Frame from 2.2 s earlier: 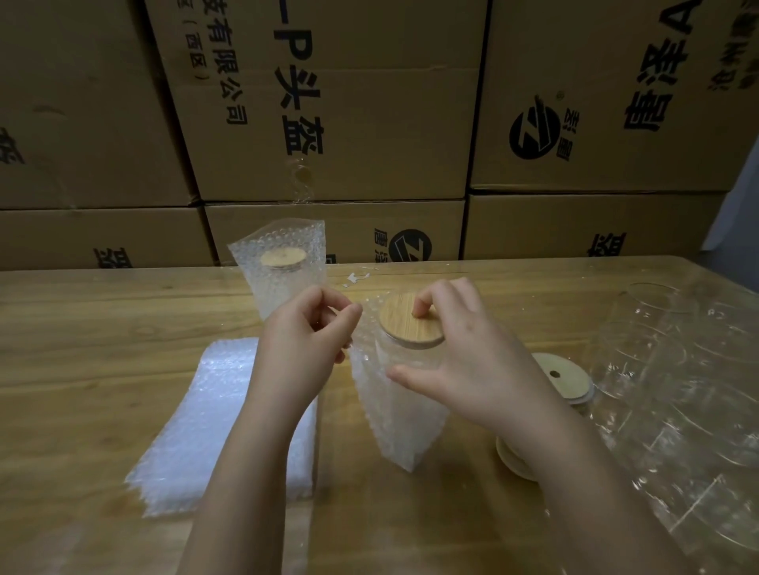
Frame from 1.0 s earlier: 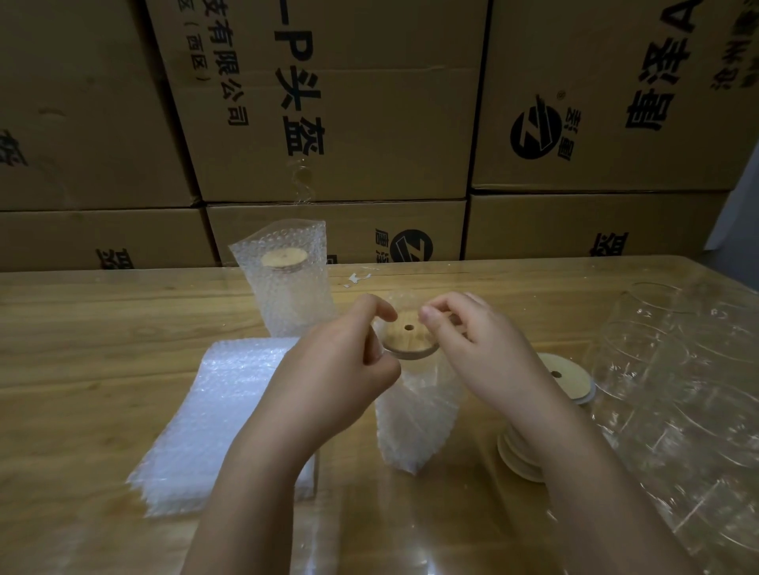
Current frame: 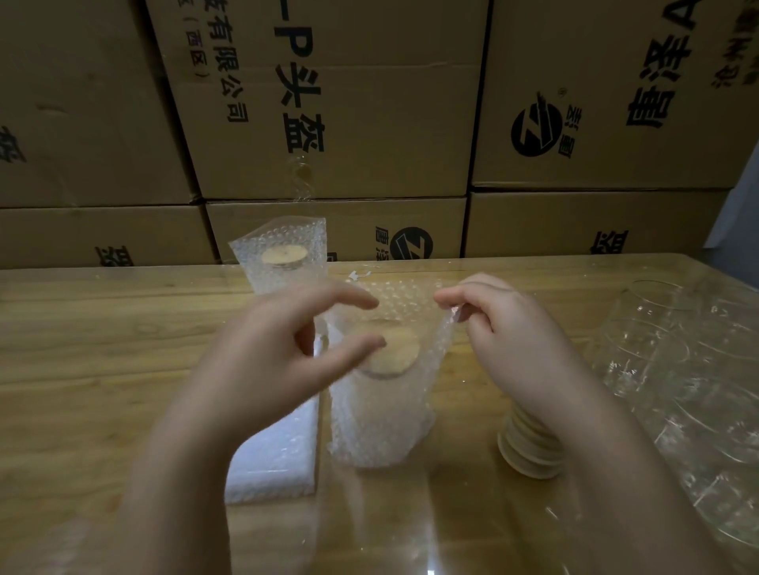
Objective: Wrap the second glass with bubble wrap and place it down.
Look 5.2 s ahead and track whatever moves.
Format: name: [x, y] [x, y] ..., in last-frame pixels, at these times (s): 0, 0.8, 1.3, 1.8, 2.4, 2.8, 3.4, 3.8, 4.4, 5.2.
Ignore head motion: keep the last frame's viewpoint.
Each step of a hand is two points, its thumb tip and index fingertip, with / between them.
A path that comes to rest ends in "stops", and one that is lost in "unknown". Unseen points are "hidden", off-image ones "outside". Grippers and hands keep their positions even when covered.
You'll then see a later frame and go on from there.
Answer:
clear glass with wooden lid: [384, 396] [379, 390] [379, 391] [377, 392] [379, 389] [380, 388] [381, 387] [389, 384] [381, 384] [399, 364]
bubble wrap pouch: [385, 377] [384, 370] [379, 381] [374, 382] [379, 373] [381, 372] [381, 371] [387, 366] [382, 368] [402, 353]
left hand: [380, 339]/[385, 313] [354, 328]/[353, 335] [352, 338]/[354, 344] [351, 340]/[352, 345] [320, 322]/[317, 334] [321, 315]/[320, 316] [316, 312]/[318, 313] [323, 309]/[325, 306] [317, 307]/[314, 303] [336, 383]/[343, 387]
right hand: [472, 303]/[431, 289] [450, 299]/[419, 302] [385, 339]/[371, 335] [362, 350]/[353, 335] [442, 308]/[435, 311] [444, 306]/[435, 310] [447, 301]/[435, 301] [456, 295]/[446, 293] [402, 393]/[417, 287] [377, 347]/[407, 313]

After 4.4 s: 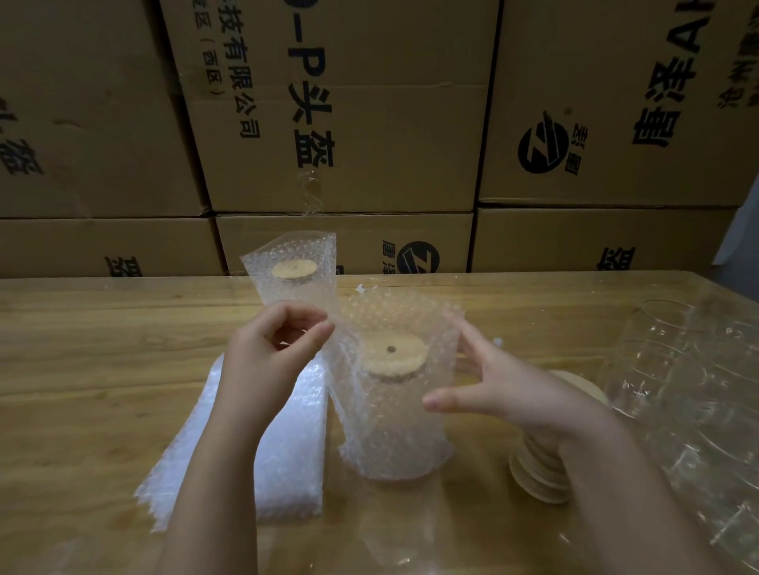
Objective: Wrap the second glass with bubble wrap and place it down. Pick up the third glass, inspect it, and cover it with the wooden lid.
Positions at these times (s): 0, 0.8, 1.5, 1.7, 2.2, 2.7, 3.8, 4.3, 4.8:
clear glass with wooden lid: [394, 403] [411, 382] [381, 294] [366, 299] [351, 302] stops
bubble wrap pouch: [395, 387] [413, 370] [380, 284] [365, 289] [349, 292] [347, 295] [354, 295] stops
clear drinking glass: [637, 408] [637, 408] [637, 408] [637, 408] [637, 408] [637, 408] [637, 408] [650, 420] [568, 263]
left hand: [330, 324]/[328, 320] [345, 399]/[353, 404] [404, 418]/[398, 432] [409, 420]/[397, 431] [412, 417]/[409, 411] [413, 422]/[415, 410] [598, 350]/[608, 341] [650, 400]/[632, 372] [546, 271]/[541, 273]
right hand: [417, 414]/[428, 304] [388, 364]/[417, 330] [358, 277]/[411, 258] [348, 282]/[399, 261] [332, 288]/[379, 263] [333, 297]/[384, 263] unknown

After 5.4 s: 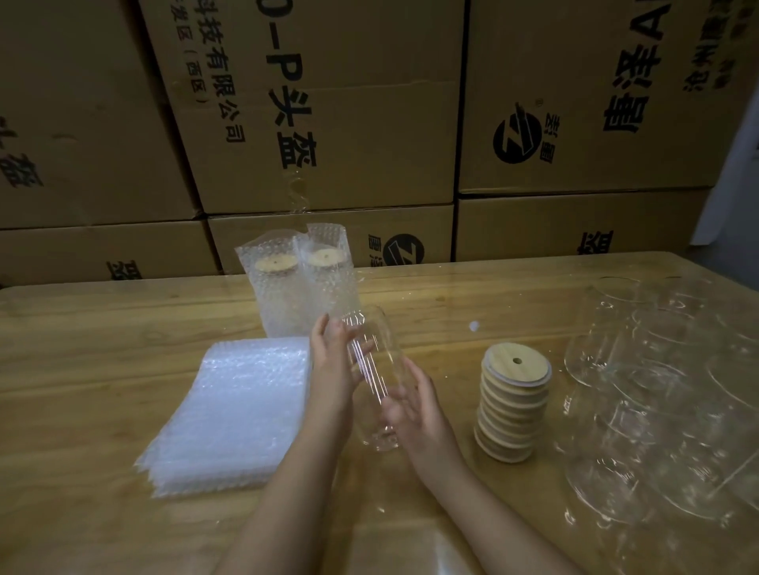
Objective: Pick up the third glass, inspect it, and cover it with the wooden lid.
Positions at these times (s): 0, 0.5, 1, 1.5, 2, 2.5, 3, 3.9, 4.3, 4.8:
clear drinking glass: [375, 377] [369, 370] [368, 368] [385, 376] [395, 373] [362, 368] [375, 370] [357, 362] [355, 383] [369, 422]
left hand: [341, 310]/[337, 305] [354, 352]/[359, 345] [343, 353]/[373, 338] [355, 354]/[386, 338] [408, 389]/[410, 350] [345, 355]/[356, 337] [359, 352]/[373, 333] [350, 339]/[337, 321] [343, 342]/[361, 333] [369, 366]/[421, 391]
right hand: [381, 409]/[392, 360] [374, 401]/[401, 349] [366, 390]/[353, 353] [384, 346]/[400, 310] [411, 348]/[423, 324] [350, 396]/[359, 340] [367, 369]/[370, 324] [352, 396]/[380, 336] [351, 374]/[370, 325] [391, 327]/[372, 342]

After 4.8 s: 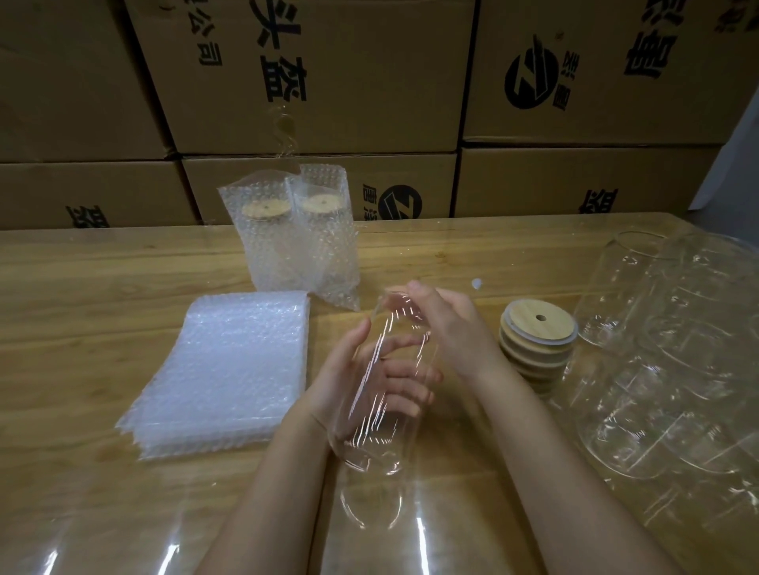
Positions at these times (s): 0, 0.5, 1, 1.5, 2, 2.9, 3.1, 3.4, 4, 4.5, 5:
clear drinking glass: [382, 382] [381, 346] [381, 339] [363, 318] [374, 334] [365, 310] [382, 315] [396, 320] [394, 324] [382, 343] [362, 395]
left hand: [382, 322]/[434, 349] [395, 321]/[363, 281] [414, 347]/[352, 289] [396, 325]/[321, 279] [419, 334]/[366, 284] [380, 315]/[325, 259] [400, 329]/[340, 261] [412, 340]/[356, 270] [405, 336]/[347, 267] [374, 297]/[365, 277] [375, 300]/[419, 352]
right hand: [406, 279]/[382, 296] [403, 283]/[387, 267] [354, 300]/[357, 242] [383, 283]/[371, 263] [357, 310]/[341, 276] [391, 302]/[355, 320] [383, 315]/[354, 329] [370, 330]/[364, 325] [376, 332]/[358, 338] [400, 287]/[409, 252] [387, 300]/[361, 293]

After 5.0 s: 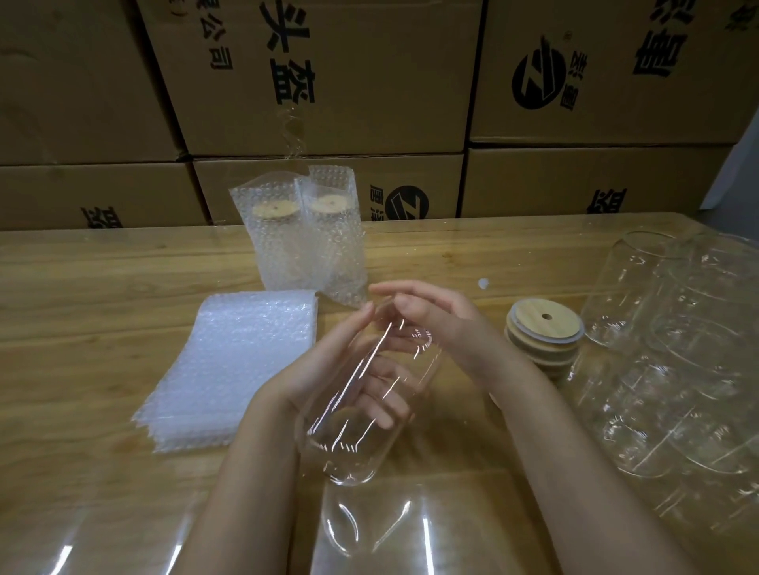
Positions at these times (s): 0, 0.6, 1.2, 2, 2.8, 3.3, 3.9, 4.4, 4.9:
clear drinking glass: [370, 391] [404, 301] [402, 322] [396, 283] [385, 289] [374, 297] [409, 317] stops
round wooden lid with hole: [547, 318] [547, 318] [547, 318] [547, 318] [547, 318] [547, 318] [542, 320] [476, 235] [414, 268]
left hand: [383, 298]/[426, 349] [343, 283]/[347, 261] [369, 303]/[409, 306] [339, 309]/[355, 293] [433, 329]/[377, 291] [434, 331]/[364, 288] [443, 363]/[388, 315] stops
right hand: [395, 298]/[369, 291] [475, 244]/[456, 245] [410, 279]/[393, 258] [363, 325]/[429, 274] [431, 300]/[418, 287] [411, 297]/[386, 310] [510, 326]/[504, 289] [437, 238]/[454, 191] [401, 278]/[415, 268]

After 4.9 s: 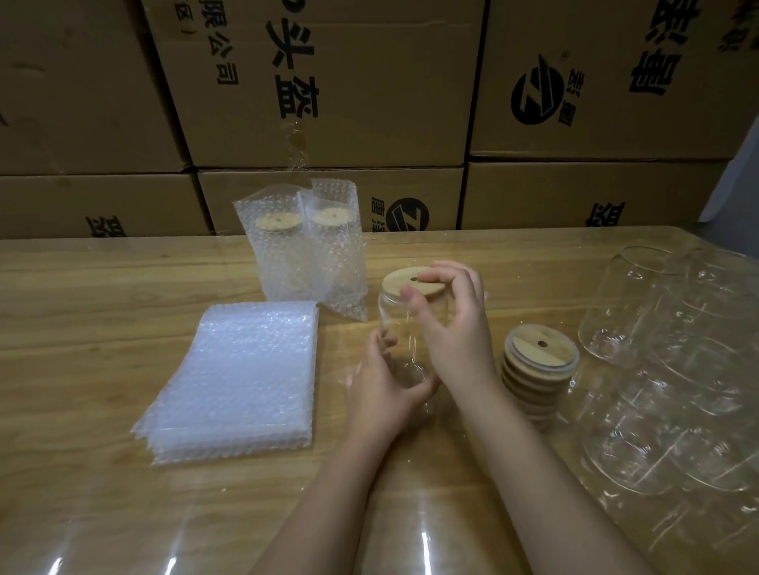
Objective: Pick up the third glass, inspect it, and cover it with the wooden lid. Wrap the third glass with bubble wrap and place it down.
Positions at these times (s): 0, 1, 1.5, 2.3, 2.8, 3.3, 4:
bubble wrap pouch: [242, 372] [242, 372] [242, 372] [242, 372] [242, 372] [257, 368] [306, 260]
left hand: [443, 375]/[390, 325] [446, 276]/[403, 247] [410, 276]/[427, 258] [440, 301]/[436, 262] [322, 369]/[289, 356] [263, 347]/[279, 348] [182, 190]/[217, 199]
right hand: [401, 292]/[415, 281] [377, 360]/[421, 308] [380, 357]/[422, 308] [383, 361]/[418, 315] [382, 357]/[424, 308] [382, 360]/[422, 305] [411, 259]/[464, 186]

